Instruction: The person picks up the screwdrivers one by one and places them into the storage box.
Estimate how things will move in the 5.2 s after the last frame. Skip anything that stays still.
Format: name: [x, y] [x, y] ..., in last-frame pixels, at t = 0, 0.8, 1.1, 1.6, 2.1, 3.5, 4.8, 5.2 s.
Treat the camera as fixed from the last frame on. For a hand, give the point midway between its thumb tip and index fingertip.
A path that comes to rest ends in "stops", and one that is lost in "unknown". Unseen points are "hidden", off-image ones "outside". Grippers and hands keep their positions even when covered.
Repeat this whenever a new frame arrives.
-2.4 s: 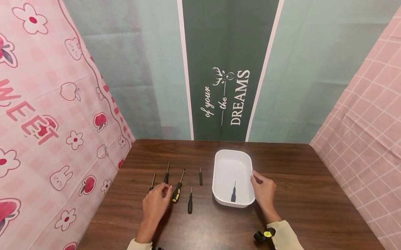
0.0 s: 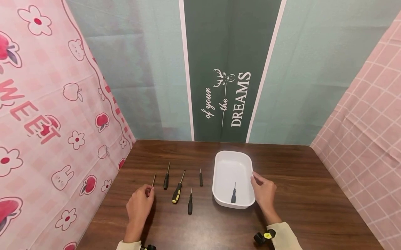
left hand: [154, 192] [153, 193] [152, 194] [152, 199] stops

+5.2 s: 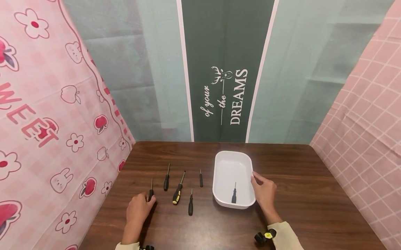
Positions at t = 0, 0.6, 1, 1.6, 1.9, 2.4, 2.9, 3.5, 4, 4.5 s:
black-handled screwdriver: [151, 192] [149, 188] [150, 185] [153, 184] [155, 183] [157, 182] [159, 181] [162, 180] [165, 180] [168, 180]
left hand: [152, 203] [151, 198] [152, 196] [155, 194] [157, 194] [159, 193] [162, 192] [165, 192] [168, 191] [171, 191]

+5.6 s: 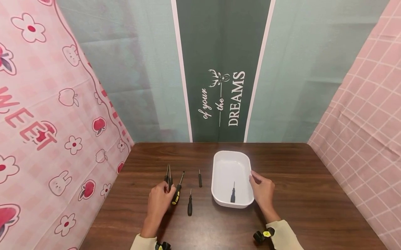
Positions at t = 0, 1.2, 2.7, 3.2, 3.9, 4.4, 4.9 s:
black-handled screwdriver: [170, 181] [175, 180] [180, 178] [181, 177] [183, 176] [184, 177] [186, 177]
left hand: [173, 192] [178, 192] [183, 189] [184, 188] [185, 188] [186, 189] [189, 189]

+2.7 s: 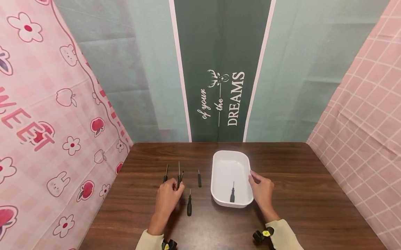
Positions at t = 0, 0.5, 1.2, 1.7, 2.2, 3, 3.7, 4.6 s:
black-handled screwdriver: [179, 178] [181, 177] [182, 176] [184, 177] [186, 177] [187, 176] [189, 176] [192, 175]
left hand: [182, 189] [183, 188] [185, 188] [186, 189] [188, 189] [190, 188] [191, 187] [195, 187]

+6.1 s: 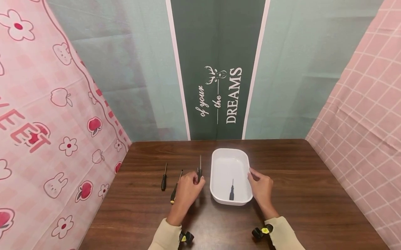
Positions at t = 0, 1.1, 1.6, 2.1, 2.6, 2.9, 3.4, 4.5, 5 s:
black-handled screwdriver: [200, 172] [204, 173] [207, 172] [209, 171] [216, 172] [220, 171] [224, 174] [233, 179] [236, 182]
left hand: [203, 183] [207, 184] [209, 182] [212, 182] [219, 182] [223, 182] [227, 184] [236, 190] [239, 191]

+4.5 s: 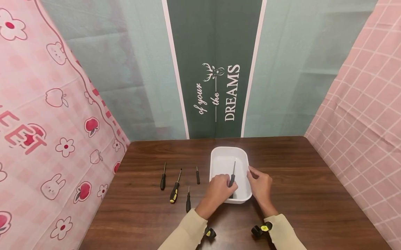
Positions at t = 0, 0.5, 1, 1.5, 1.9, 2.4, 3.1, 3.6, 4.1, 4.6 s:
black-handled screwdriver: [232, 177] [235, 179] [236, 180] [237, 182] [237, 184] [237, 184] [237, 184] [238, 185] stops

